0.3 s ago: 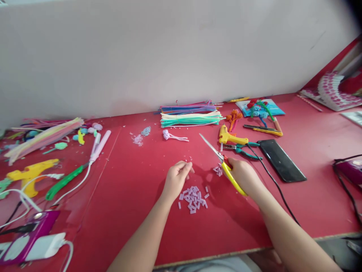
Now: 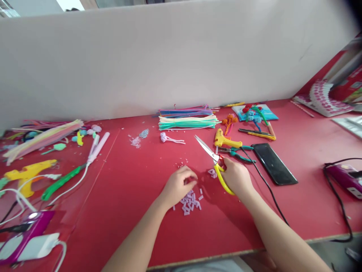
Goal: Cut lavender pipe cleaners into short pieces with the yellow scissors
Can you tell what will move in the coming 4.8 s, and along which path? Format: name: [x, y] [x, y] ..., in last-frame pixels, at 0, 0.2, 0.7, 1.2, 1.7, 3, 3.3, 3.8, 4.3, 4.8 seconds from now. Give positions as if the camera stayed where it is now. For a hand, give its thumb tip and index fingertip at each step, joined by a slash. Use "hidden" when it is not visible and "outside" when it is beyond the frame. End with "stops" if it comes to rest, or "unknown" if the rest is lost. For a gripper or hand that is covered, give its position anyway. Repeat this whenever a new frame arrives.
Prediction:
yellow-handled scissors: [217, 161] [214, 163] [208, 178] [205, 179] [209, 179] [200, 178] [200, 178] [200, 178] [200, 178] [205, 172]
short lavender pipe cleaner piece: hidden [203, 193] [201, 181] [201, 180] [202, 181] [175, 162] [175, 162] [174, 162] [174, 163] [186, 167]
left hand: [195, 182]/[199, 180] [201, 191]/[207, 192] [200, 181]/[201, 181] [199, 183]/[202, 181] [198, 184]/[202, 184] [177, 167]/[177, 164] [176, 167]/[176, 164] [176, 167]/[177, 164] [176, 167]/[176, 164] [185, 170]/[187, 170]
right hand: [219, 168]/[222, 167] [219, 170]/[219, 167] [206, 182]/[210, 184] [206, 184]/[208, 185] [206, 183]/[208, 186] [201, 185]/[210, 181] [200, 185]/[210, 182] [202, 186]/[209, 182] [202, 185]/[209, 183] [206, 178]/[211, 173]

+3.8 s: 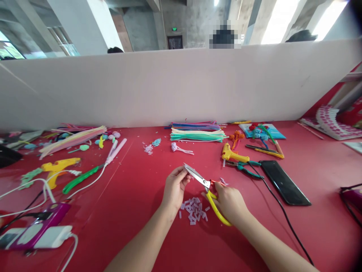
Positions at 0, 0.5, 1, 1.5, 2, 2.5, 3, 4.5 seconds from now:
yellow-handled scissors: [208, 187] [208, 187] [213, 181] [221, 185] [215, 188] [209, 187] [207, 188] [209, 169]
short lavender pipe cleaner piece: [185, 167] [185, 167] [195, 172] [210, 188] [206, 186] [186, 167] [184, 168] [199, 174]
left hand: [187, 172]/[187, 169] [187, 171]/[187, 169] [195, 176]/[197, 176] [209, 189]/[210, 195] [207, 189]/[208, 189] [187, 172]/[188, 170] [186, 172]/[188, 171] [195, 176]/[197, 177]
right hand: [210, 196]/[217, 193] [210, 194]/[217, 194] [214, 187]/[219, 184] [214, 190]/[214, 192] [212, 190]/[217, 193] [208, 194]/[215, 189] [207, 194]/[216, 194] [206, 177]/[205, 178]

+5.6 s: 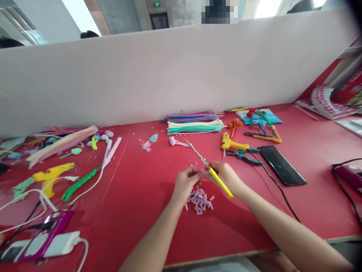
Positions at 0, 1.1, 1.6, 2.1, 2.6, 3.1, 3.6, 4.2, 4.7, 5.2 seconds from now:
yellow-handled scissors: [209, 168] [210, 171] [211, 177] [211, 178] [212, 179] [214, 171] [216, 173] [217, 177] [219, 175] [213, 175]
short lavender pipe cleaner piece: [203, 173] [190, 164] [186, 162] [185, 161] [185, 161] [186, 161] [205, 171] [210, 179] [212, 179] [191, 164]
left hand: [201, 174]/[201, 176] [191, 167]/[191, 165] [187, 166]/[188, 164] [187, 166]/[188, 164] [187, 166]/[188, 164] [187, 165]/[188, 164] [203, 173]/[205, 177] [209, 183]/[212, 184] [212, 183]/[214, 184] [192, 167]/[193, 167]
right hand: [207, 173]/[213, 176] [211, 178]/[220, 174] [212, 184]/[222, 182] [212, 184]/[222, 182] [213, 184]/[222, 183] [215, 179]/[224, 176] [215, 176]/[215, 176] [216, 181]/[218, 182] [216, 179]/[217, 181] [213, 182]/[220, 177]

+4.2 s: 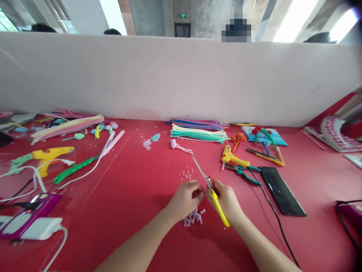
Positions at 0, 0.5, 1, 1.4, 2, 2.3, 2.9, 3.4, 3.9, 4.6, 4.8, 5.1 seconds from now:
yellow-handled scissors: [212, 190] [214, 188] [208, 186] [206, 190] [206, 190] [206, 190] [214, 184] [210, 190] [221, 186] [208, 189] stops
short lavender pipe cleaner piece: [205, 190] [206, 190] [187, 170] [184, 169] [182, 169] [182, 168] [185, 168] [190, 170] [209, 191] [187, 170] [184, 168] [184, 168]
left hand: [203, 194]/[205, 196] [205, 194]/[207, 196] [188, 174]/[189, 174] [184, 173]/[184, 173] [184, 173]/[185, 172] [184, 172]/[185, 173] [185, 172]/[187, 174] [189, 173]/[191, 174] [207, 194]/[209, 196] [188, 174]/[189, 174] [186, 174]/[186, 173] [185, 173]/[187, 174]
right hand: [211, 193]/[213, 195] [211, 191]/[211, 193] [207, 193]/[215, 190] [205, 197]/[215, 196] [207, 197]/[216, 197] [209, 197]/[216, 197] [214, 189]/[218, 184] [209, 192]/[215, 196] [214, 193]/[214, 194] [208, 195]/[215, 192] [207, 196]/[215, 195] [207, 197]/[215, 196]

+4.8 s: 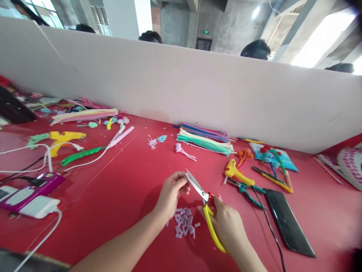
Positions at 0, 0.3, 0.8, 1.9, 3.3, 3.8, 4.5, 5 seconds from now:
yellow-handled scissors: [205, 201] [206, 201] [206, 201] [215, 196] [213, 196] [204, 200] [215, 199] [208, 201]
short lavender pipe cleaner piece: [187, 174] [186, 174] [186, 173] [205, 201] hidden hidden hidden hidden
left hand: [187, 179]/[188, 179] [187, 179]/[188, 181] [186, 179]/[187, 181] [201, 201]/[202, 206] [203, 199]/[203, 201] [201, 201]/[201, 201] [203, 202]/[201, 205] [200, 204]/[203, 204]
right hand: [205, 208]/[213, 209] [205, 209]/[213, 210] [205, 209]/[213, 211] [212, 202]/[213, 205] [209, 204]/[209, 207] [204, 208]/[209, 211] [208, 206]/[206, 211] [206, 205]/[212, 211]

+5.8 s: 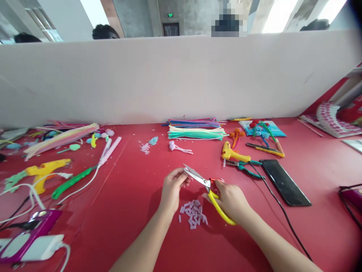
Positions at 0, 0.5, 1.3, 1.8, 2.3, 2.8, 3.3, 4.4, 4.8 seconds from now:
yellow-handled scissors: [208, 187] [209, 188] [208, 187] [212, 181] [209, 177] [213, 183] [209, 187] [204, 185] [205, 185]
short lavender pipe cleaner piece: [186, 170] [185, 169] [184, 168] [184, 168] [192, 173] [205, 188] [205, 187] [183, 169] [181, 169]
left hand: [187, 174]/[188, 173] [187, 174]/[188, 173] [186, 173]/[188, 172] [184, 173]/[185, 170] [192, 176]/[194, 177] [204, 190]/[206, 194] [202, 189]/[206, 190] [184, 174]/[185, 172] [184, 173]/[184, 172]
right hand: [209, 194]/[218, 193] [209, 194]/[219, 194] [209, 194]/[218, 194] [211, 188]/[219, 186] [210, 180]/[213, 179] [209, 186]/[210, 188] [210, 188]/[211, 191] [205, 191]/[212, 188] [204, 192]/[214, 190]

